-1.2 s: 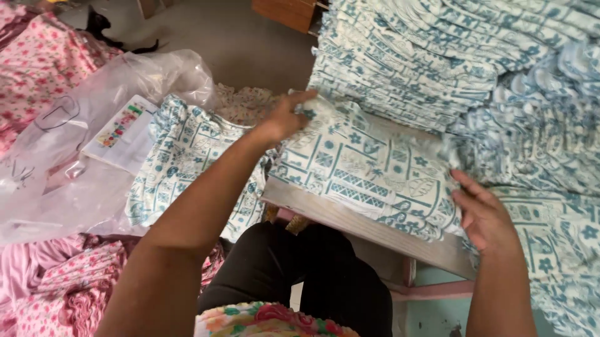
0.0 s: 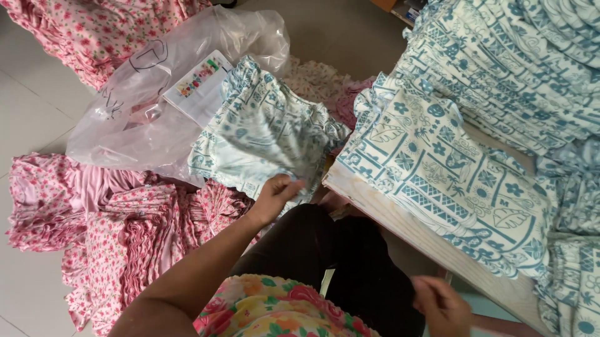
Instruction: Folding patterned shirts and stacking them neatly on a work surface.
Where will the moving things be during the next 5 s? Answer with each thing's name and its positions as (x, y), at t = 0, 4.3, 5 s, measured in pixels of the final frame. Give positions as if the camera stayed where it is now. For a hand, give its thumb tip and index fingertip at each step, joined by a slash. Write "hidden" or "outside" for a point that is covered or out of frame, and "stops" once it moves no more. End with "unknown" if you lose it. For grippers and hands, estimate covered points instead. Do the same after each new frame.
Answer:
white and teal patterned shirt: (264, 136) (452, 248) (436, 207)
left hand: (303, 185)/(302, 194) (361, 283)/(366, 250) (431, 110)/(428, 94)
right hand: (418, 284)/(412, 279) outside (532, 173)/(529, 161)

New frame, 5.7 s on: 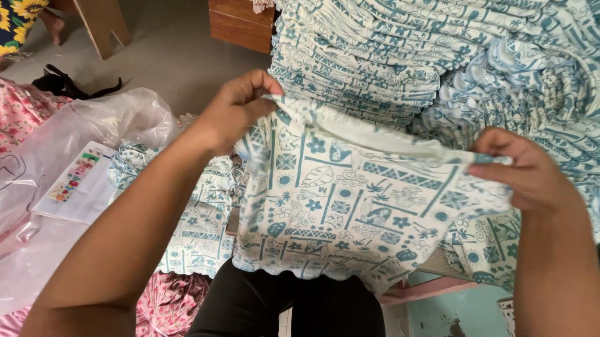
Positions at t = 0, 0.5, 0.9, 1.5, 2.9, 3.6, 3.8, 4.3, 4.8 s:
white and teal patterned shirt: (347, 197) (332, 202) (332, 206) (330, 211) (330, 211) (325, 234) (328, 231) (328, 262) (330, 187)
white and teal patterned shorts: (487, 243) (487, 243) (487, 243) (532, 226) (402, 114) (349, 177) (349, 177) (349, 177) hidden
left hand: (272, 104)/(280, 99) (294, 153)/(300, 143) (273, 175)/(279, 153) (296, 193)/(300, 168) (272, 111)/(305, 116) (257, 210)/(246, 191) (246, 221)/(242, 226) (225, 277)/(225, 277) (266, 153)/(276, 130)
right hand: (472, 171)/(477, 165) (389, 171)/(391, 154) (410, 178)/(405, 175) (562, 202)/(556, 192) (500, 141)/(484, 124) (425, 227)/(425, 226) (409, 262)/(406, 253) (452, 303)/(452, 293) (425, 217)/(424, 192)

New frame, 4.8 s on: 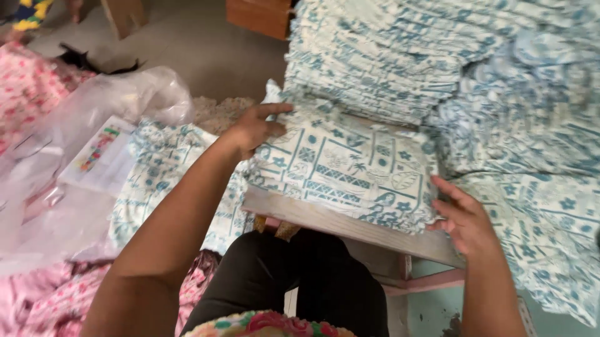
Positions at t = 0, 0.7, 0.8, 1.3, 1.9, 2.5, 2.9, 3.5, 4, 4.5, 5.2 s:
white and teal patterned shirt: (169, 183) (184, 190) (184, 190) (166, 202) (255, 309) (252, 291) (280, 293) (342, 237) (359, 180) (408, 167) (429, 166)
white and teal patterned shorts: (544, 234) (544, 234) (544, 234) (544, 234) (544, 234) (544, 234) (544, 234) (544, 234) (544, 234) (544, 234) (548, 215)
left hand: (282, 130)/(292, 108) (240, 220)/(236, 210) (239, 222)/(241, 213) (233, 206)/(234, 223) (232, 262)/(249, 244) (211, 270)/(217, 259) (225, 268)/(219, 262) (256, 168)/(265, 167) (325, 68)/(325, 62) (316, 123)/(315, 101) (319, 128)/(300, 82)
right hand: (435, 203)/(435, 179) (439, 224)/(441, 222) (441, 226)/(443, 223) (353, 265)/(345, 269) (280, 282)/(292, 277) (316, 286)/(321, 284) (341, 294)/(335, 289) (476, 261)/(479, 257) (461, 120)/(477, 111) (457, 171)/(461, 168) (589, 208)/outside

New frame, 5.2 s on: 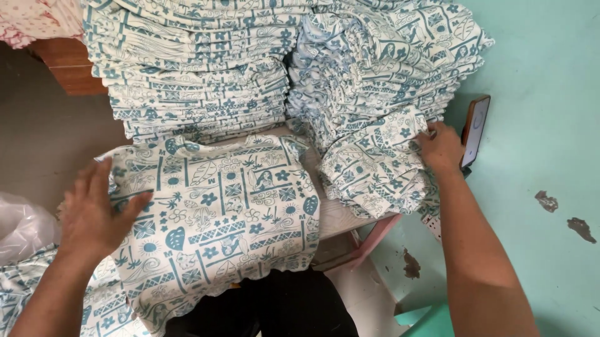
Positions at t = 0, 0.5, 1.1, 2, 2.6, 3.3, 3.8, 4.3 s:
white and teal patterned shirt: (216, 220) (216, 220) (216, 220) (203, 261) (204, 287) (216, 201) stops
white and teal patterned shorts: (380, 164) (369, 204) (256, 186) (190, 185) (190, 185) hidden hidden hidden
white and teal patterned shirt: (94, 300) (94, 300) (94, 300) (94, 300) (94, 300) (94, 300) (74, 305) (29, 336)
left hand: (151, 194)/(108, 158) (333, 180)/(372, 190) (176, 161)/(211, 115) (102, 252)/(75, 232) outside (44, 247)/(18, 226) (172, 297)/(167, 298) (33, 316)/(58, 309)
right hand: (420, 133)/(428, 129) (378, 156)/(364, 148) (342, 215)/(324, 168) (307, 211)/(322, 217) (338, 263)/(326, 247) (330, 185)/(332, 169) (323, 204)/(320, 199) (317, 236)/(315, 247)

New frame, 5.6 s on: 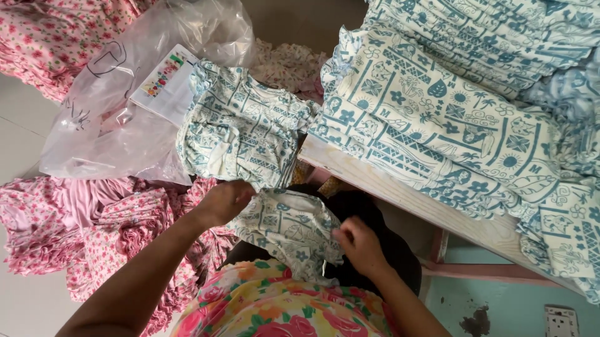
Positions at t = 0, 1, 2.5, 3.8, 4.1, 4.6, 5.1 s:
white and teal patterned shirt: (286, 229) (358, 195) (493, 141) (442, 134) (428, 140) (434, 142) (417, 91)
white and teal patterned shorts: (567, 229) (567, 229) (567, 229) (567, 229) outside outside outside
left hand: (251, 194)/(255, 198) (344, 101)/(363, 99) outside (342, 127)/(340, 103) (335, 116)/(331, 122) (329, 119)/(329, 95) (452, 142)/(497, 157)
right hand: (336, 230)/(343, 241) (470, 230)/(448, 201) outside (580, 138)/outside (579, 217)/outside outside outside

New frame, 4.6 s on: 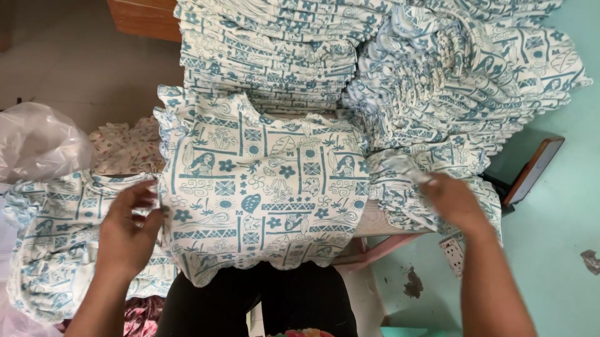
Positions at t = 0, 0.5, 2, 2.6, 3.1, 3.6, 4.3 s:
white and teal patterned shirt: (262, 187) (187, 178) (282, 225) (291, 115) (309, 146) stops
white and teal patterned shorts: (422, 183) (385, 154) (273, 150) hidden hidden hidden hidden
white and teal patterned shirt: (70, 243) (70, 243) (70, 243) (70, 243) (70, 243) (90, 246) outside
left hand: (160, 209)/(150, 186) (224, 216)/(292, 192) (179, 273)/(176, 273) (176, 101)/(181, 82) (78, 229)/(89, 239) (81, 262)/(68, 266) (175, 236)/(207, 214)
right hand: (425, 178)/(426, 173) (541, 48)/(532, 70) (346, 269)/(366, 255) (400, 136)/(387, 141) (377, 195)/(376, 195) (378, 200)/(378, 195) (229, 263)/(236, 242)

